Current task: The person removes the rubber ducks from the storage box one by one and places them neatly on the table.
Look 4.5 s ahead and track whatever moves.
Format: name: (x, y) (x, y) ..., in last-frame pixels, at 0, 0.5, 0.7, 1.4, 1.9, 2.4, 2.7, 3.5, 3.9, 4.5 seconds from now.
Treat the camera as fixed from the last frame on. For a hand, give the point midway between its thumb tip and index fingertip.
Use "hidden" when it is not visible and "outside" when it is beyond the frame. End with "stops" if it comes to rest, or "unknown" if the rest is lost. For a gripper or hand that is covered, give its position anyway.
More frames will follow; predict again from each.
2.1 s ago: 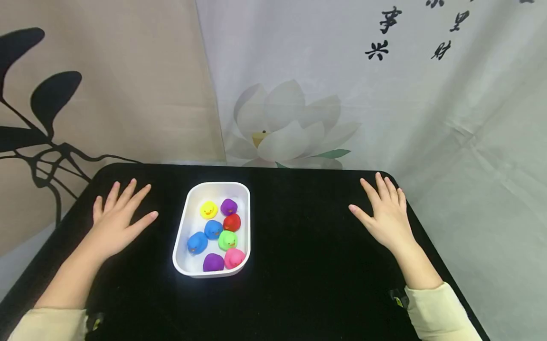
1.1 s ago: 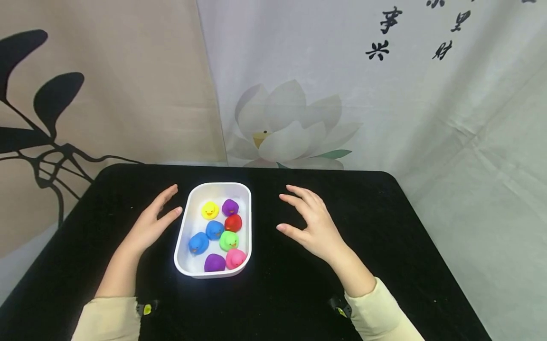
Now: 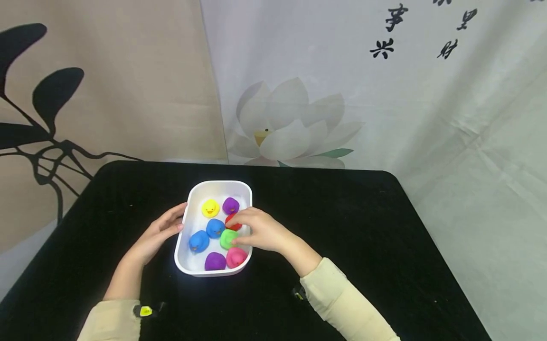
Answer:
green rubber duck: (228, 240) (228, 240) (229, 240) (229, 239) (232, 231) (249, 213) (264, 203) (271, 206) (269, 209) (269, 211)
right hand: (225, 236) (225, 239) (223, 239) (223, 239) (227, 229) (246, 212) (260, 203) (266, 204) (264, 207) (264, 209)

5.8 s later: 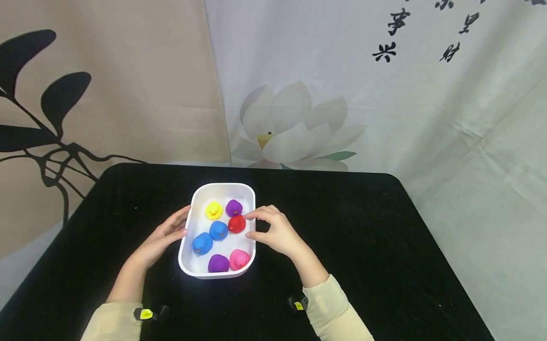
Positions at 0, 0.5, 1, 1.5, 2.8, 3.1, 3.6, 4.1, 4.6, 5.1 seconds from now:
purple rubber duck: (219, 263) (219, 263) (219, 263) (218, 264) (224, 246) (234, 234) (253, 222) (269, 212) (283, 209) (288, 209)
right hand: (241, 226) (219, 251) (214, 261) (214, 265) (219, 247) (230, 236) (250, 223) (266, 213) (280, 209) (286, 208)

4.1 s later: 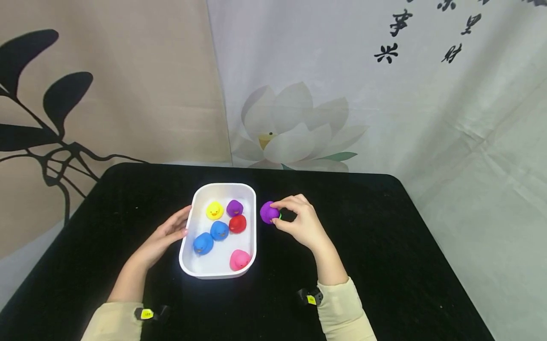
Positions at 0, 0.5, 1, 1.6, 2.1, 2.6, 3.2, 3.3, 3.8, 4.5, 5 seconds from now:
purple rubber duck: (270, 212) (284, 209) (290, 210) (292, 212) (292, 215) stops
right hand: (267, 213) (281, 209) (287, 209) (288, 211) (287, 212) (287, 214) (286, 212) (285, 211) (263, 219) (237, 242) (233, 249)

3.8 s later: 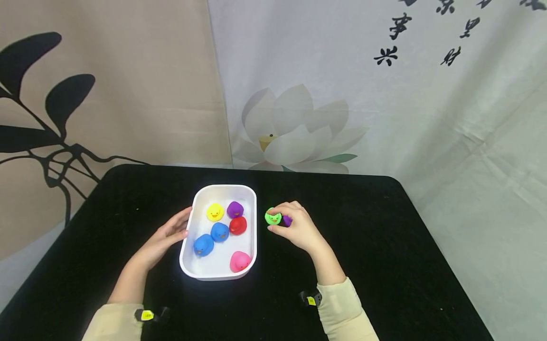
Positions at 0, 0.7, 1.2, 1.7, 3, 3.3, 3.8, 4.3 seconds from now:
pink rubber duck: (240, 261) (240, 261) (240, 261) (240, 261) (234, 255) (236, 247) (254, 231) (280, 219)
right hand: (264, 220) (238, 243) (233, 251) (232, 259) (228, 253) (232, 246) (251, 231) (277, 220)

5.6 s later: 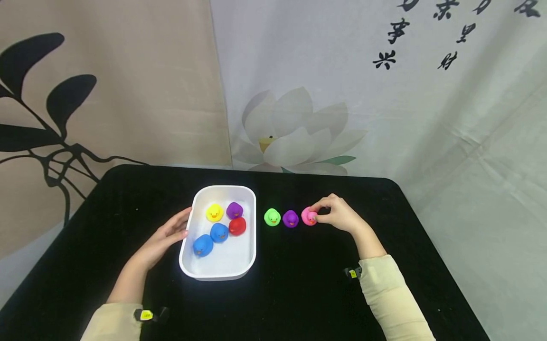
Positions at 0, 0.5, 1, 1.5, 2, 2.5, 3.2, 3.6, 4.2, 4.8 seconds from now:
right hand: (306, 215) (305, 217) (304, 217) (303, 210) (277, 207) (244, 219) (210, 233) (202, 237) (197, 241) (195, 245)

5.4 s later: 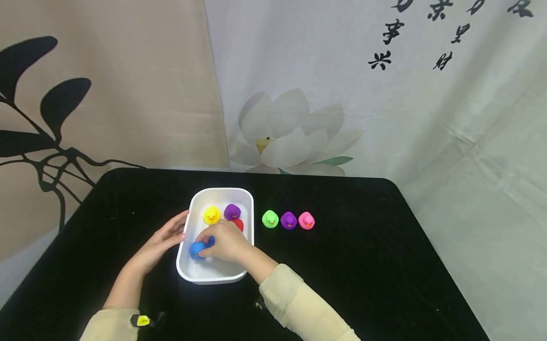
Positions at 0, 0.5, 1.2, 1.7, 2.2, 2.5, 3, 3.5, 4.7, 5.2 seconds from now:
blue rubber duck: (199, 250) (200, 247) (216, 232) (241, 223) (269, 216) (287, 214) (309, 210) (324, 212) (326, 221) (324, 221)
right hand: (192, 248) (194, 245) (213, 231) (238, 223) (268, 217) (286, 216) (307, 212) (323, 212) (323, 220) (322, 220)

